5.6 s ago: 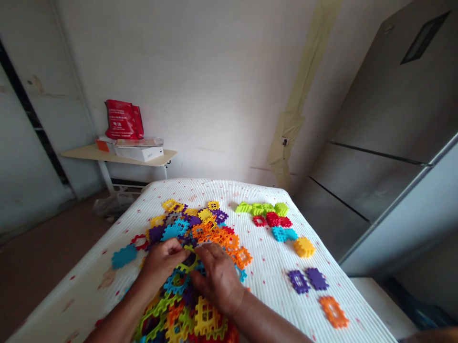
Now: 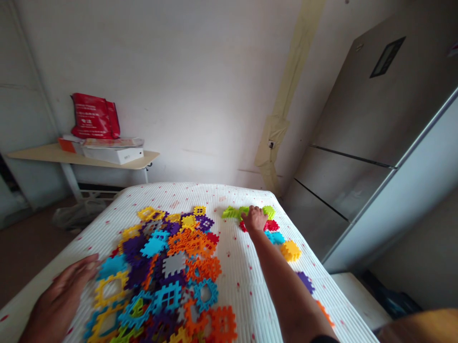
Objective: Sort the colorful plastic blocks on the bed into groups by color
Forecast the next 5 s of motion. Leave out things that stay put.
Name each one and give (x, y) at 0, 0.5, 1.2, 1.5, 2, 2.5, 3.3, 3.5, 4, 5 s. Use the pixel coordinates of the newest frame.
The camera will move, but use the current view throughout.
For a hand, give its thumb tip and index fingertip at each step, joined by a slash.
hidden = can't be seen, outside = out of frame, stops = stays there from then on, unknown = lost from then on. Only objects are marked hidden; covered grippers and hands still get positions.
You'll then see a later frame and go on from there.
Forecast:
lime green plastic arch block: hidden hidden hidden hidden hidden outside outside (118, 337) (117, 333) (131, 268)
right hand: (245, 213)/(250, 211) (249, 204)/(250, 202) (225, 254)/(219, 255) (227, 251)/(221, 252) (227, 250)/(224, 249) (229, 254)/(228, 252) stops

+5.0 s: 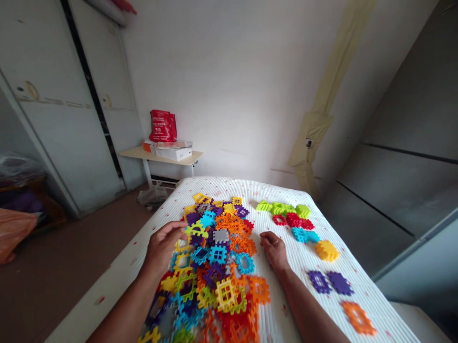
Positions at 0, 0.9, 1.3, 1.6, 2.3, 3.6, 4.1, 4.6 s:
lime green plastic arch block: (196, 230) (210, 234) (214, 237) (259, 225) (268, 231) (277, 220) (270, 228) (271, 223)
left hand: (183, 227)/(185, 226) (199, 236)/(198, 237) (203, 242)/(201, 242) (180, 229)/(177, 228) (168, 229)/(163, 229) unknown
right hand: (263, 238)/(260, 238) (223, 243)/(221, 232) (220, 243)/(216, 230) (263, 229)/(259, 220) (270, 232)/(275, 228) (272, 225)/(281, 216) (266, 232)/(275, 227) (266, 226)/(275, 221)

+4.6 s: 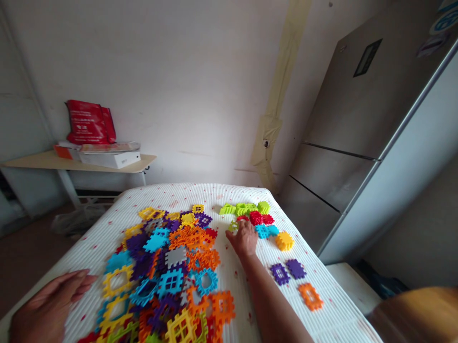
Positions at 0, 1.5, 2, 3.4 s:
lime green plastic arch block: (235, 227) (226, 206) stops
left hand: (88, 271)/(83, 275) (89, 273)/(87, 273) (90, 272)/(88, 273) outside/(130, 332)
right hand: (230, 231)/(239, 224) (221, 208)/(231, 205) (218, 206)/(224, 201) outside/(183, 305)

